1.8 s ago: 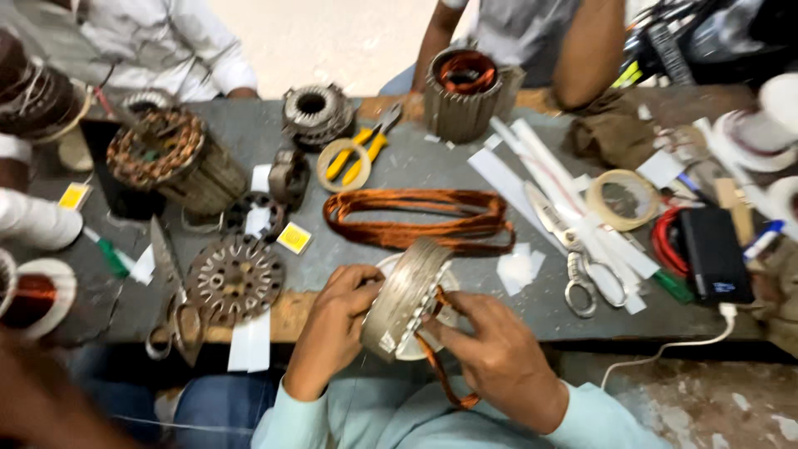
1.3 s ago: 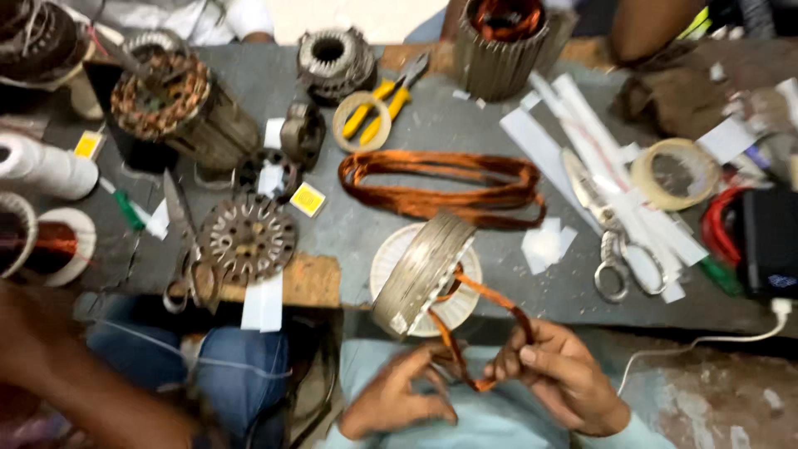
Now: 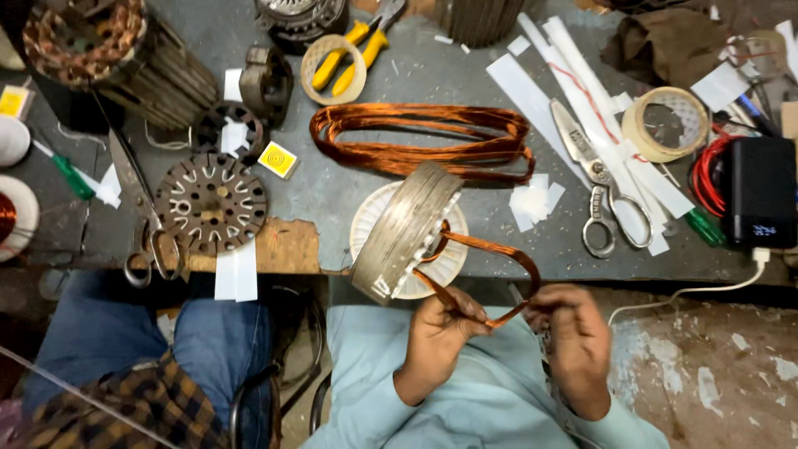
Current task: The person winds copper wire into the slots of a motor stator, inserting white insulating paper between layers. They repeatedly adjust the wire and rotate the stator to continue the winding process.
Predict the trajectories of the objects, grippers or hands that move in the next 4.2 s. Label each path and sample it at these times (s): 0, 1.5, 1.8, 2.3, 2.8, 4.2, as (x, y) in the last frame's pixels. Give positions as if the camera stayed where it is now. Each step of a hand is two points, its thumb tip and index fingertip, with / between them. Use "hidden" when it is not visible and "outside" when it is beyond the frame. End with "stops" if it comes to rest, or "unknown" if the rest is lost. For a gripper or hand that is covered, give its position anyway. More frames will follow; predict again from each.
laminated steel stator ring: (405, 232) (405, 232) (405, 232) (405, 232) (405, 232) (388, 240)
small copper wire coil: (480, 279) (478, 274) (474, 272) (469, 273) (464, 285) (438, 257)
left hand: (480, 323)/(467, 311) (476, 314)/(463, 303) (471, 315)/(457, 302) (469, 311)/(457, 298) (444, 367)/(441, 335) (369, 277)/(314, 175)
right hand: (554, 305)/(540, 299) (530, 300)/(545, 282) (551, 295)/(547, 285) (529, 299)/(528, 289) (549, 312)/(541, 291) (435, 283)/(424, 265)

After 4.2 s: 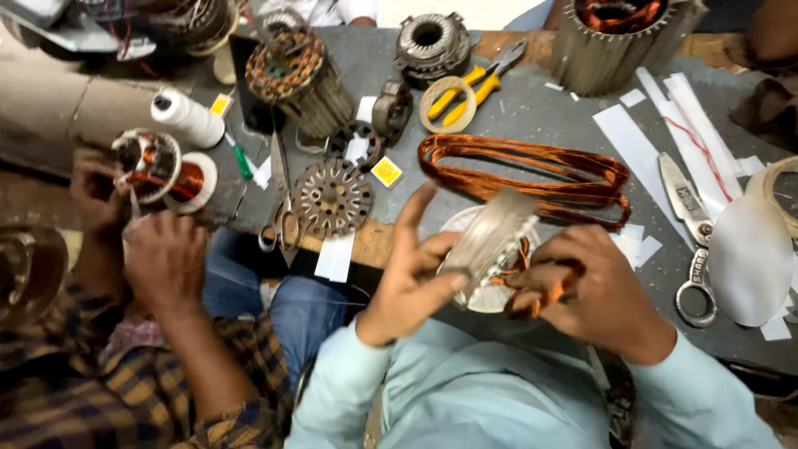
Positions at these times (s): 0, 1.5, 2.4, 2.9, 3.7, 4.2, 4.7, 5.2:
small copper wire coil: (534, 277) (518, 256) (506, 248) (506, 248) (509, 246) (508, 248) (520, 251) (520, 251)
left hand: (465, 278)/(433, 185) (457, 246)/(474, 225) (442, 256)/(449, 245) (433, 252)/(443, 241) (432, 247)/(445, 234) (431, 261)/(441, 247) (428, 325)/(433, 313) (520, 341)/(523, 323)
right hand: (526, 301)/(519, 280) (521, 251)/(530, 237) (506, 279)/(509, 260) (503, 280)/(511, 264) (501, 275)/(509, 263) (506, 277)/(508, 264) (594, 309)/(615, 275) (541, 356)/(542, 329)

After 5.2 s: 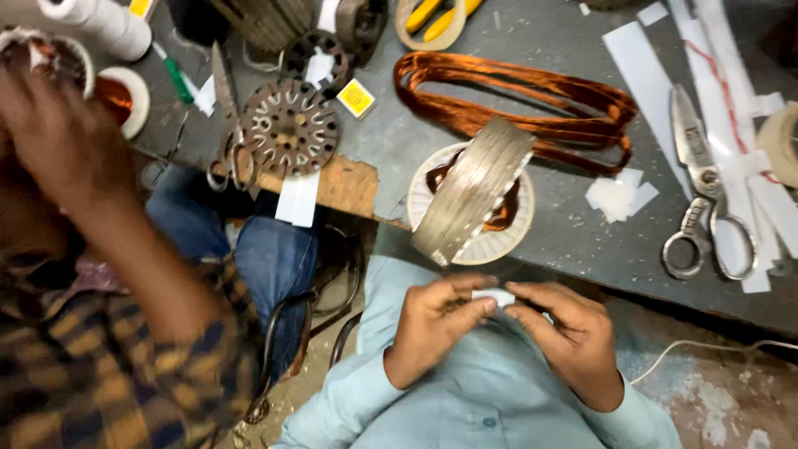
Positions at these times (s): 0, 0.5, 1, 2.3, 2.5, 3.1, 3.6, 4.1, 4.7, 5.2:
laminated steel stator ring: (474, 191) (474, 191) (474, 191) (474, 189) (476, 181) (471, 191) (465, 191) (465, 194) (453, 184) (464, 192)
small copper wire coil: (499, 210) (499, 210) (499, 210) (499, 198) (492, 212) (491, 222) (488, 224) (489, 218) (475, 203) (482, 220)
small white insulating paper piece: (494, 297) (481, 303) (489, 230) (516, 156) (519, 146) (519, 155) (512, 159) hidden hidden hidden
left hand: (488, 303)/(492, 285) (477, 309)/(483, 297) (391, 206)/(403, 188) (431, 261)/(400, 137) (438, 241)/(400, 141) (430, 195)/(453, 171) (428, 196)/(453, 176) (414, 213)/(452, 197) (426, 179)/(429, 163) (438, 196)/(452, 181)
right hand: (508, 319)/(511, 292) (498, 310)/(503, 297) (516, 246)/(518, 237) (501, 209)/(529, 176) (506, 197)/(521, 172) (501, 207)/(505, 175) (502, 211)/(500, 185) (511, 221)/(500, 205) (488, 224)/(489, 177) (500, 207)/(501, 178)

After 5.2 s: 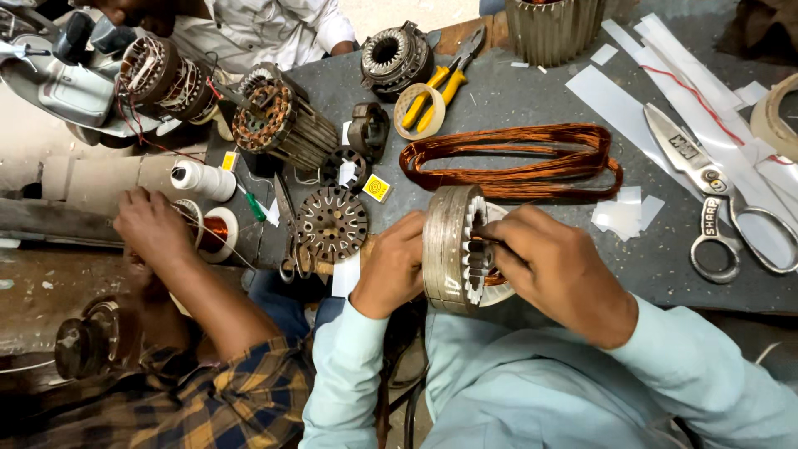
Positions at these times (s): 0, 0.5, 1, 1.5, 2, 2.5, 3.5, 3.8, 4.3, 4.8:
small copper wire coil: (491, 268) (492, 269) (492, 265) (495, 266) (492, 268) (494, 266) (490, 270) (489, 265) (507, 258) (507, 258)
small white insulating paper piece: hidden hidden hidden hidden hidden hidden hidden hidden (653, 209) (662, 233)
left hand: (446, 256)/(453, 241) (448, 250)/(451, 228) (434, 251)/(432, 230) (439, 258)/(441, 237) (426, 249)/(425, 233) (446, 252)/(449, 232) (421, 249)/(423, 239) (430, 233)/(431, 224) (378, 301)/(376, 280) (381, 357)/(380, 332)
right hand: (495, 254)/(488, 230) (495, 245)/(496, 232) (490, 246)/(495, 237) (493, 244)/(495, 232) (487, 247)/(493, 236) (489, 242)/(490, 228) (493, 249)/(500, 235) (484, 233)/(493, 226) (605, 271)/(630, 226) (633, 286)/(664, 249)

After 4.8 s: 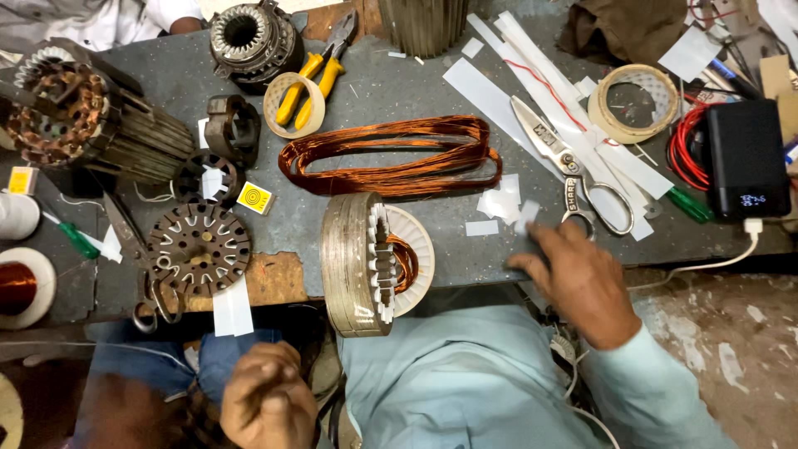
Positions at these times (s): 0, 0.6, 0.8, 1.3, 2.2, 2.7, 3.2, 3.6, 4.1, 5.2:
small white insulating paper piece: (527, 215) (481, 323) (466, 357) (431, 349) (382, 243) hidden hidden hidden hidden hidden
left hand: (275, 400)/(270, 371) (438, 413)/(433, 386) (463, 371)/(459, 346) (426, 353)/(426, 339) (354, 241)/(330, 186) (335, 243)/(337, 206) (333, 241)/(333, 210) (332, 245)/(338, 211) (337, 240)/(345, 204) (375, 332)/(316, 256)
right hand: (511, 266)/(530, 228) (516, 330)/(514, 318) (479, 355)/(473, 348) (449, 354)/(445, 336) (394, 247)/(395, 240) (387, 248)/(386, 234) (389, 246)/(391, 235) (389, 238)/(400, 237) (389, 237)/(366, 193) (416, 277)/(407, 258)

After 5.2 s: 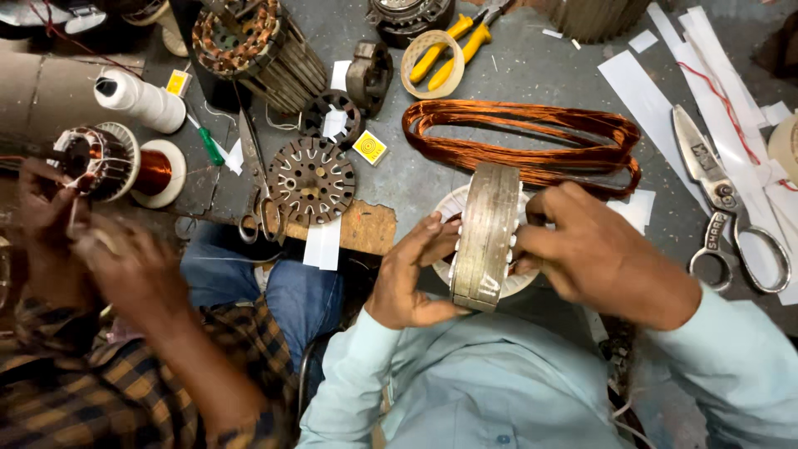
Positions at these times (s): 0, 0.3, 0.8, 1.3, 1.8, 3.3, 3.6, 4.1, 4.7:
laminated steel stator ring: (486, 237) (489, 235) (498, 228) (521, 209) (515, 211) (549, 216) (532, 220) (543, 205) (541, 214)
small copper wire coil: (521, 256) (522, 251) (528, 235) (551, 248) (546, 250) (508, 260) (508, 258) (507, 253) (503, 262)
left hand: (472, 308)/(437, 217) (474, 304)/(438, 234) (478, 290)/(475, 255) (478, 273)/(467, 233) (471, 268)/(459, 231) (504, 287)/(472, 251) (505, 241)/(522, 167) (487, 280)/(476, 255) (486, 287)/(467, 266)
right hand: (527, 267)/(525, 246) (529, 278)/(520, 258) (525, 291)/(530, 254) (568, 267)/(556, 245) (551, 262)/(558, 254) (539, 294)/(576, 267) (584, 219)/(558, 158) (548, 280)/(569, 256) (556, 274)/(570, 267)

